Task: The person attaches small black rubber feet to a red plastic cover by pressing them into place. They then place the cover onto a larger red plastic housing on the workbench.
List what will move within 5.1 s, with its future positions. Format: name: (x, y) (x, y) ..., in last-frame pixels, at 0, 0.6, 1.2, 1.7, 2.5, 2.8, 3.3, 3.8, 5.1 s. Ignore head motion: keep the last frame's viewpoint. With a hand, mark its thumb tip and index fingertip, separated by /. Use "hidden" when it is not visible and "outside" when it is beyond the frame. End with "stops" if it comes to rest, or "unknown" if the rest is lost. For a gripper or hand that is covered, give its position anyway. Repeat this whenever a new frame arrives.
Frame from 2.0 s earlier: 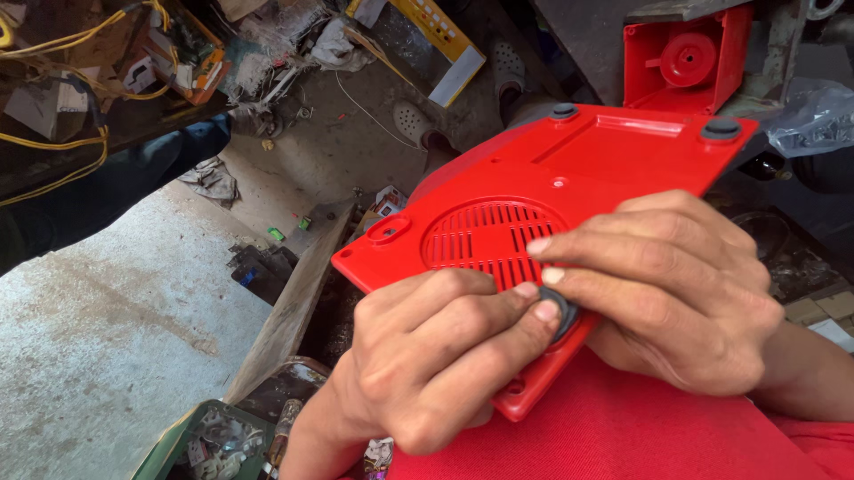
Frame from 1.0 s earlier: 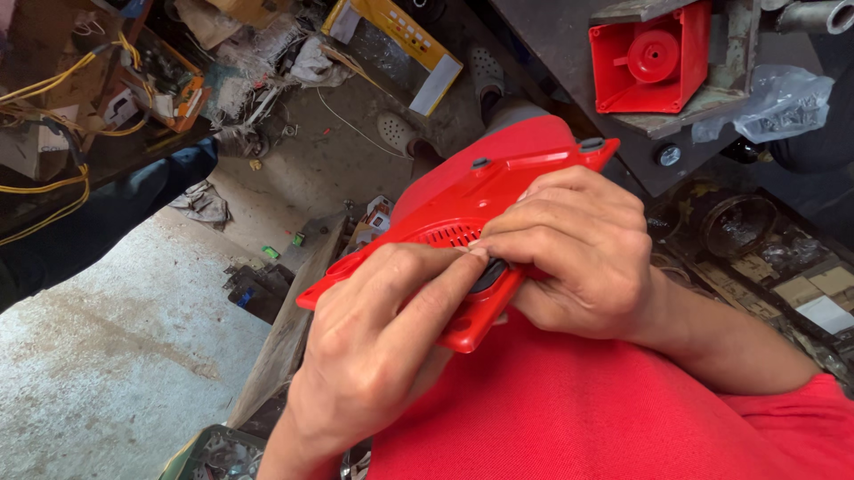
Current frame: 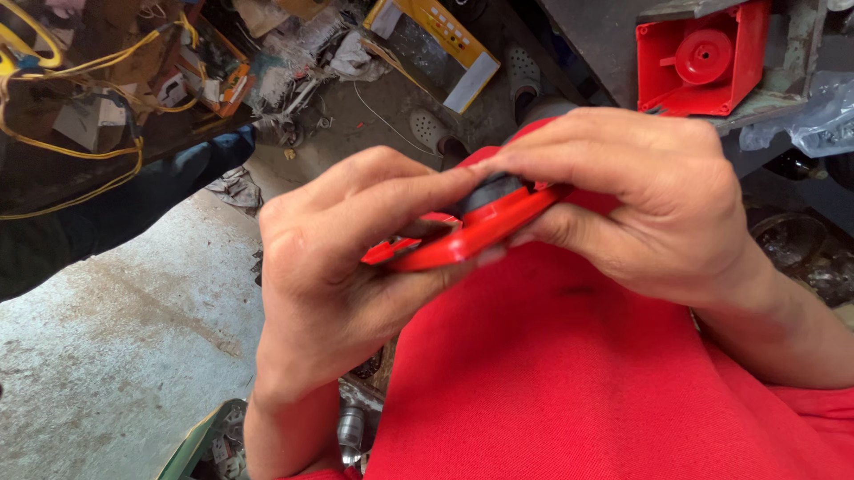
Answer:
red plastic cover with vent: (474, 233) (504, 195) (525, 200) (535, 195) (562, 197) (567, 185) (560, 185) (592, 156) (599, 151)
small black rubber foot: (491, 192) (513, 158) (542, 157) (543, 156) (578, 162) (579, 149) (577, 148) (607, 117) (619, 119)
left hand: (490, 253)/(476, 170) (520, 235)/(486, 150) (551, 246)/(508, 153) (533, 257)/(502, 156) (571, 282)/(544, 167) (572, 266)/(548, 154) (572, 260)/(536, 154) (607, 247)/(599, 123) (593, 185)/(585, 106)
right hand: (515, 224)/(510, 160) (524, 181)/(526, 131) (541, 195)/(530, 133) (510, 213)/(545, 133) (581, 205)/(565, 147) (583, 203)/(564, 149) (559, 198)/(591, 112) (598, 179)/(593, 96) (618, 185)/(606, 94)

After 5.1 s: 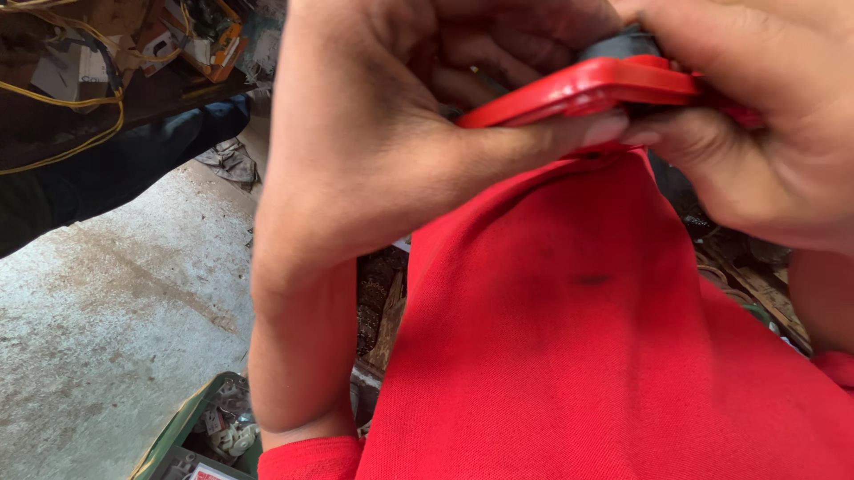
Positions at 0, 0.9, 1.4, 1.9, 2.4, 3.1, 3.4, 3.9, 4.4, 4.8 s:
red plastic cover with vent: (600, 87) (551, 68) (578, 167) (626, 177) (616, 178) (622, 159) (617, 151) (608, 150) (598, 144) (623, 176)
small black rubber foot: (622, 48) (592, 147) (575, 131) (571, 80) (564, 87) (589, 303) (581, 299) (582, 293) (569, 246) (522, 161)
left hand: (595, 120)/(585, 30) (550, 203)/(584, 135) (584, 217)/(534, 108) (526, 135)/(511, 106) (512, 155)/(502, 128) (586, 312)/(572, 306) (586, 293)/(576, 286) (555, 298)/(569, 264) (577, 304)/(544, 225) (534, 239)/(502, 151)
right hand: (621, 127)/(605, 27) (590, 156)/(606, 91) (616, 191)/(618, 101) (588, 110)/(589, 80) (589, 134)/(574, 92) (598, 300)/(588, 255) (591, 283)/(582, 262) (584, 280)/(576, 256) (582, 252)/(573, 215) (569, 224)/(559, 161)

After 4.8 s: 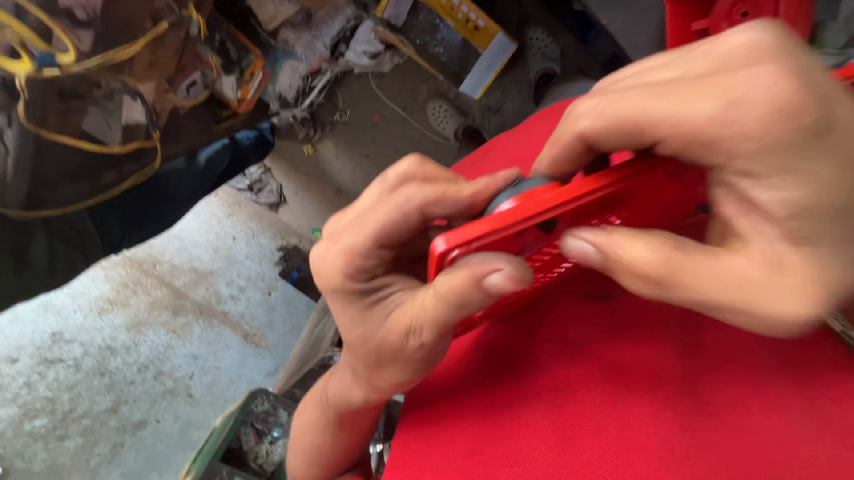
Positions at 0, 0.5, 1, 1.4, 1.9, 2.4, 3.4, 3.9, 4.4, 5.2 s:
red plastic cover with vent: (621, 207) (599, 255) (607, 248) (624, 204) (626, 203) (624, 210) (661, 199) (656, 206) (652, 177) (629, 223)
small black rubber foot: (520, 193) (548, 187) (573, 176) (574, 192) (578, 194) (579, 199) (600, 181) (603, 195) (595, 158) (588, 134)
left hand: (532, 272)/(500, 185) (540, 234)/(521, 190) (570, 218)/(551, 182) (578, 256)/(543, 202) (578, 248)/(552, 200) (593, 256)/(544, 208) (602, 224)/(558, 201) (616, 239)/(565, 205) (604, 177)/(573, 176) (586, 160)/(573, 152)
right hand: (571, 251)/(558, 191) (573, 222)/(580, 178) (581, 212)/(600, 168) (585, 240)/(591, 182) (598, 236)/(601, 181) (614, 242)/(611, 186) (588, 225)/(632, 185) (616, 237)/(631, 181) (606, 202)/(628, 167) (603, 180)/(608, 158)

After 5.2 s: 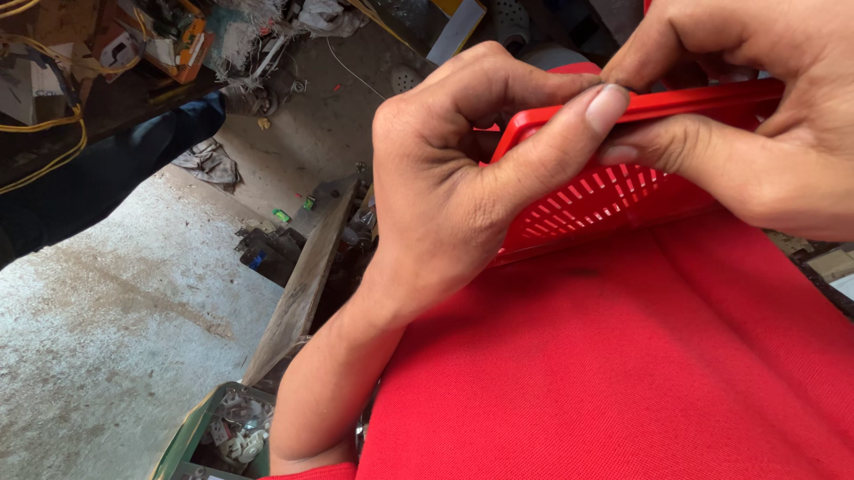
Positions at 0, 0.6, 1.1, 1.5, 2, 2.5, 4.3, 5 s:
red plastic cover with vent: (640, 180) (631, 168) (633, 162) (680, 161) (686, 181) (613, 204) (635, 168) (627, 167)
small black rubber foot: (598, 83) (580, 67) (572, 81) (594, 299) (608, 323) (578, 189) hidden (563, 67)
left hand: (603, 105)/(584, 100) (568, 102)/(559, 98) (550, 139)/(543, 82) (610, 368)/(576, 262) (608, 386)/(592, 294) (584, 268)/(548, 208) (561, 51)/(548, 36) (545, 49)/(533, 37)
right hand: (607, 138)/(614, 112) (604, 161)/(608, 79) (614, 125)/(587, 55) (616, 311)/(595, 251) (628, 307)/(606, 281) (599, 237)/(602, 164) unknown

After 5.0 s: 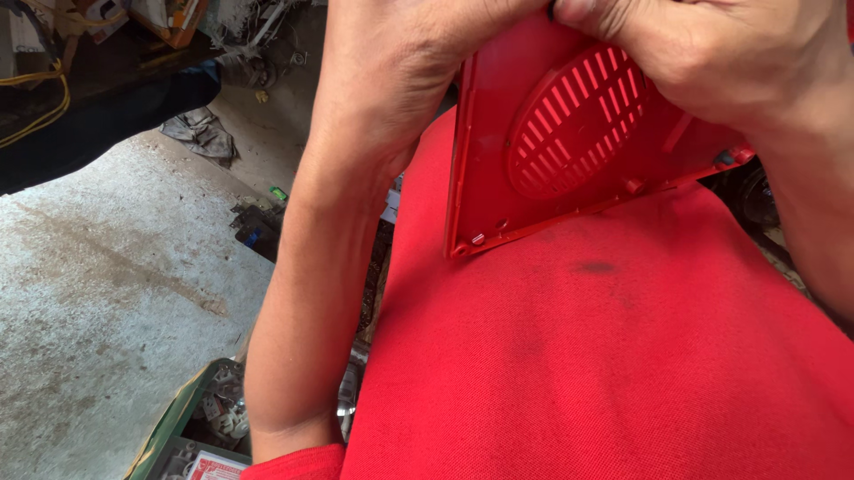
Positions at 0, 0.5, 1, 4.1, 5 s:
red plastic cover with vent: (621, 120) (633, 111) (638, 109) (643, 133) (619, 115)
left hand: outside outside outside outside (545, 63)/(551, 3)
right hand: (595, 14)/(583, 13) outside/(571, 24) outside/(568, 18) unknown

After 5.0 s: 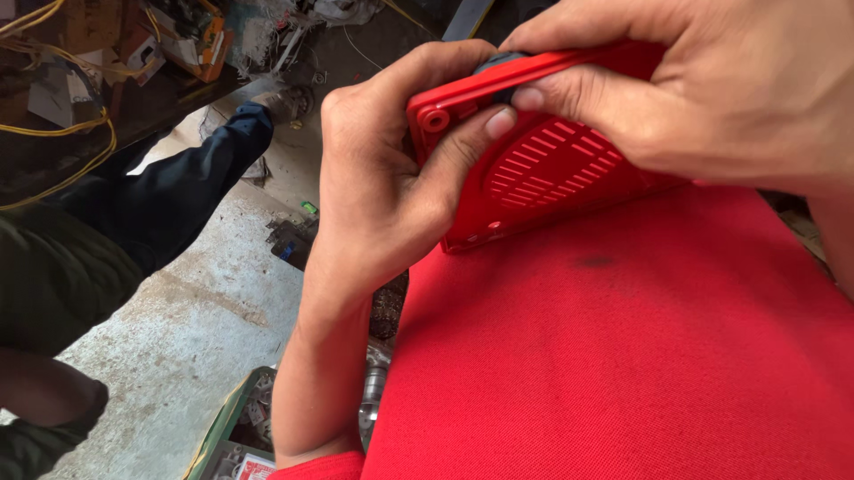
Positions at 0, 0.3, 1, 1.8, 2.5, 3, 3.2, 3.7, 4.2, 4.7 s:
red plastic cover with vent: (574, 147) (555, 153) (515, 154) (577, 81) (611, 92) (633, 104) (635, 106) (636, 119) (648, 125) (658, 141)
small black rubber foot: (500, 61) (498, 80) (474, 79) (501, 139) (513, 170) (523, 170) (531, 163) (551, 216) (557, 265) (545, 202)
left hand: (499, 105)/(497, 53) (492, 127)/(485, 79) (482, 135)/(469, 91) (554, 220)/(481, 107) (521, 245)/(513, 119) (523, 214)/(526, 134) (528, 209)/(528, 129) (597, 285)/(518, 174) (614, 349)/(528, 249) (551, 281)/(515, 182)
right hand: (526, 82)/(509, 56) (524, 89)/(516, 63) (515, 106)/(508, 73) (561, 167)/(566, 124) (522, 209)/(536, 187) (540, 209)/(551, 196) (544, 214)/(567, 191) (583, 265)/(608, 244) (591, 304)/(615, 257) (583, 259)/(568, 252)

